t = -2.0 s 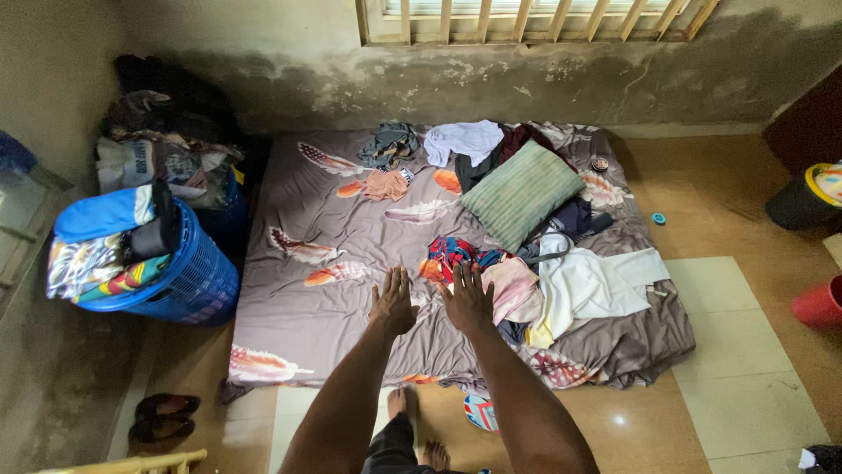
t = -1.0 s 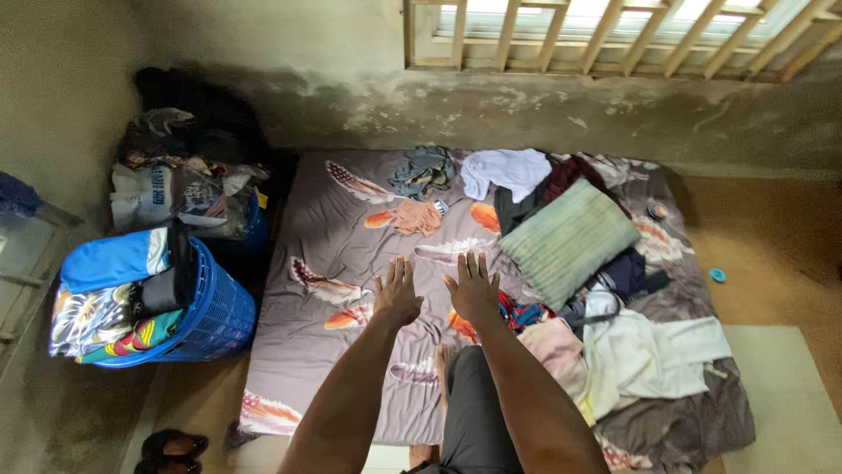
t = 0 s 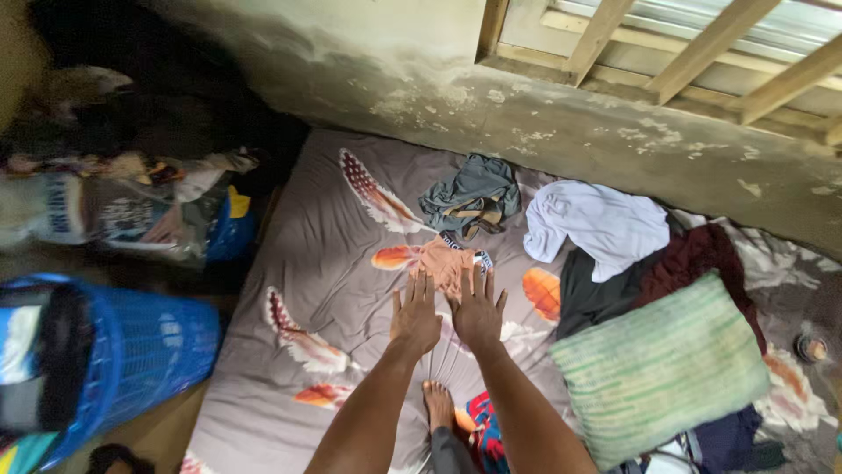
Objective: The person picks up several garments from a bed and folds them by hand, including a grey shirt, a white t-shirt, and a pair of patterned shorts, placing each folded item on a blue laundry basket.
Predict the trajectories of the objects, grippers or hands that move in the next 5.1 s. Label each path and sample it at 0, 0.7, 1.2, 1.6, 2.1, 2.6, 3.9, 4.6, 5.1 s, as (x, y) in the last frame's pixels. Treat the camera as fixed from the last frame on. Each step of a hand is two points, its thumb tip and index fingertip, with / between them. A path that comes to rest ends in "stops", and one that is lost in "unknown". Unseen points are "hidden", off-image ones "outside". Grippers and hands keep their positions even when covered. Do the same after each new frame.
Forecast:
grey shirt with tan collar: (471, 196) (471, 196) (478, 187) (467, 184) (422, 228) (387, 408) outside outside outside
left hand: (441, 319)/(427, 275) (425, 290)/(415, 256) (425, 295)/(416, 263) (422, 296)/(411, 263) (415, 310)/(391, 265) (360, 382)/(362, 365) outside outside outside
right hand: (448, 297)/(465, 270) (449, 261)/(455, 239) (464, 248)/(464, 238) (468, 235)/(466, 231) (429, 248)/(420, 245) (347, 375)/(336, 364) outside outside outside

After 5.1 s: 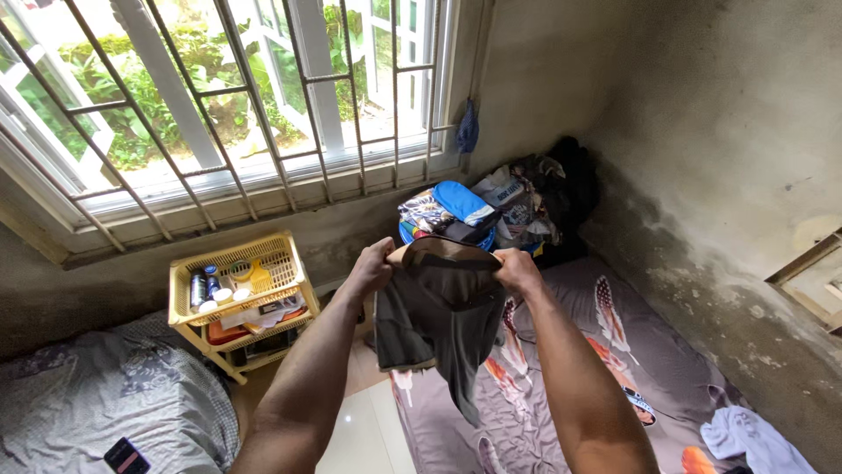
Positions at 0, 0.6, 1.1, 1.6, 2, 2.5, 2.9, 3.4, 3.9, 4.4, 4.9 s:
grey shirt with tan collar: (441, 313) (404, 301) (399, 292) (421, 307) (402, 330) (399, 288) (410, 304) (436, 326) (444, 290) (450, 304) (441, 314)
left hand: (397, 261)/(393, 254) (362, 239)/(366, 237) (367, 247)/(367, 243) (381, 249)/(383, 255) (422, 248)/(430, 257) (411, 249)/(419, 238) (415, 279)/(417, 252) (425, 283)/(414, 272) (426, 275)/(432, 259) (419, 300)/(419, 295) (398, 269)/(402, 265)
right hand: (489, 272)/(491, 262) (470, 275)/(458, 253) (458, 251)/(470, 244) (464, 246)/(476, 248) (433, 240)/(430, 255) (428, 259)/(443, 249) (432, 256)/(423, 238) (453, 239)/(441, 224) (471, 230)/(459, 216) (491, 240)/(484, 224) (510, 251)/(509, 232)

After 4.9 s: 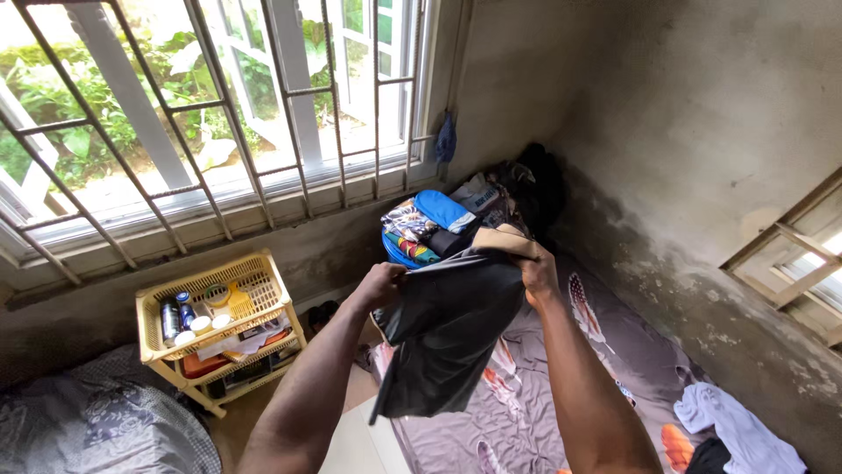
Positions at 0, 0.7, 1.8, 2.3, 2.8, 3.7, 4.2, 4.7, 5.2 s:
grey shirt with tan collar: (447, 323) (444, 295) (427, 325) (440, 339) (443, 329) (432, 349) (433, 341) (428, 351) (422, 349)
left hand: (398, 281)/(402, 276) (431, 245)/(446, 251) (391, 224)/(406, 223) (396, 262)/(423, 270) (398, 286)/(440, 300) (407, 309)/(421, 312) (396, 290)/(404, 287) (377, 307)/(415, 299) (394, 313)/(412, 317)
right hand: (511, 255)/(509, 237) (461, 249)/(453, 242) (479, 284)/(436, 284) (482, 277)/(438, 299) (505, 246)/(452, 259) (463, 338)/(451, 327) (449, 319)/(441, 314) (446, 323)/(439, 303) (448, 309)/(447, 306)

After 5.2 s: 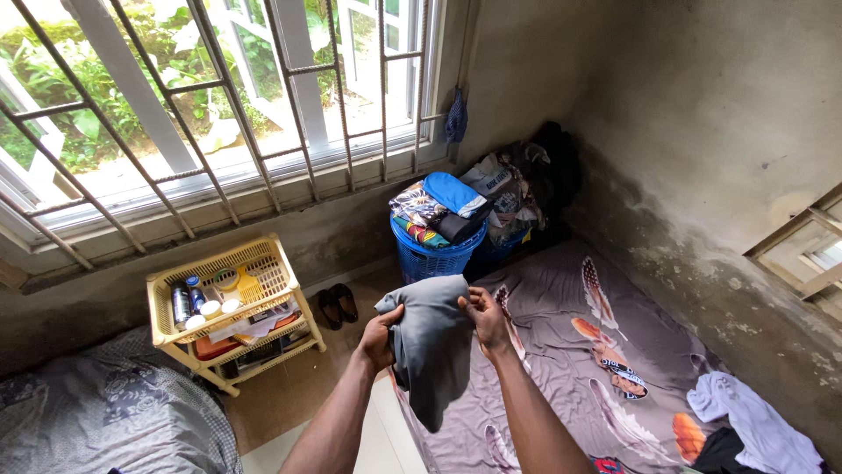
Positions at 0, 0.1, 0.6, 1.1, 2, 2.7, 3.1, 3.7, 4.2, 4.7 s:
grey shirt with tan collar: (430, 342) (432, 344) (436, 329) (412, 318) (397, 305) (422, 264) (429, 247) (444, 227) (451, 219) (447, 219)
left hand: (402, 305)/(421, 310) (399, 307)/(421, 311) (379, 315)/(383, 323) (387, 322)/(396, 314) (385, 310)/(391, 300) (405, 262)/(404, 254) (417, 230)/(418, 230) (425, 214)/(433, 212) (427, 203)/(426, 186) (436, 224)/(451, 204)
right hand: (458, 302)/(456, 298) (470, 304)/(459, 295) (459, 309)/(454, 300) (429, 330)/(427, 311) (430, 303)/(416, 316) (441, 254)/(443, 240) (451, 234)/(453, 231) (468, 224)/(479, 225) (465, 224)/(483, 224) (448, 219)/(467, 208)

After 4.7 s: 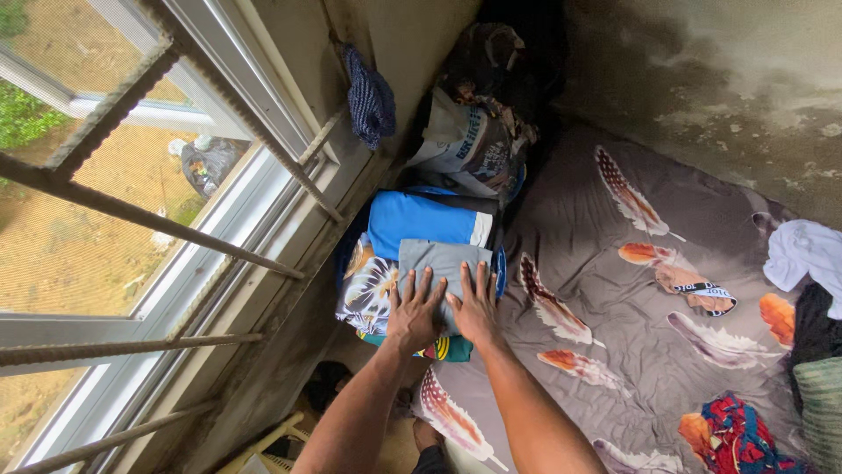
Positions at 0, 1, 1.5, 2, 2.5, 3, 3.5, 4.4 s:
left hand: (441, 327)/(442, 279) (506, 360)/(484, 314) (558, 415)/(530, 367) outside/(577, 423) outside outside outside outside/(769, 464)
right hand: (448, 296)/(464, 263) (522, 347)/(539, 310) (582, 407)/(600, 363) outside/(649, 428) outside outside outside outside

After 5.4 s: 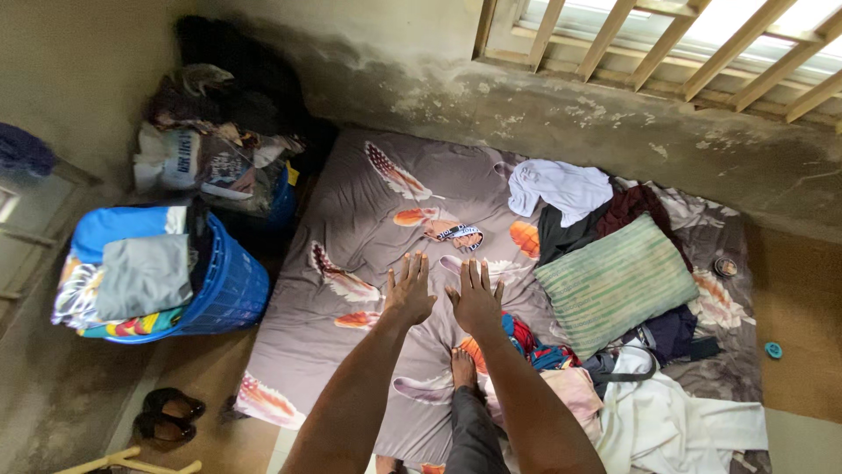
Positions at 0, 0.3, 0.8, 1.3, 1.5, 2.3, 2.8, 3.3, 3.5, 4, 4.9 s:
peach Dior underwear shorts: (455, 234) (455, 234) (455, 234) (455, 234) (447, 238) (441, 242) (411, 267) (361, 339) (348, 378) (280, 452) outside
left hand: (435, 299)/(423, 256) (452, 277)/(438, 239) (455, 268)/(444, 239) (444, 271)/(440, 245) (445, 271)/(436, 246) (435, 248)/(435, 233) (390, 303)/(385, 299) (314, 362)/(314, 360) (292, 384)/(288, 378) (286, 425)/(286, 406) outside
right hand: (447, 289)/(465, 264) (466, 265)/(480, 243) (466, 255)/(477, 240) (467, 261)/(483, 253) (468, 256)/(475, 254) (443, 243)/(446, 248) (421, 231)/(426, 236) (413, 290)/(418, 285) (400, 315)/(400, 315) (309, 408)/(300, 399) (388, 428)/(346, 398)

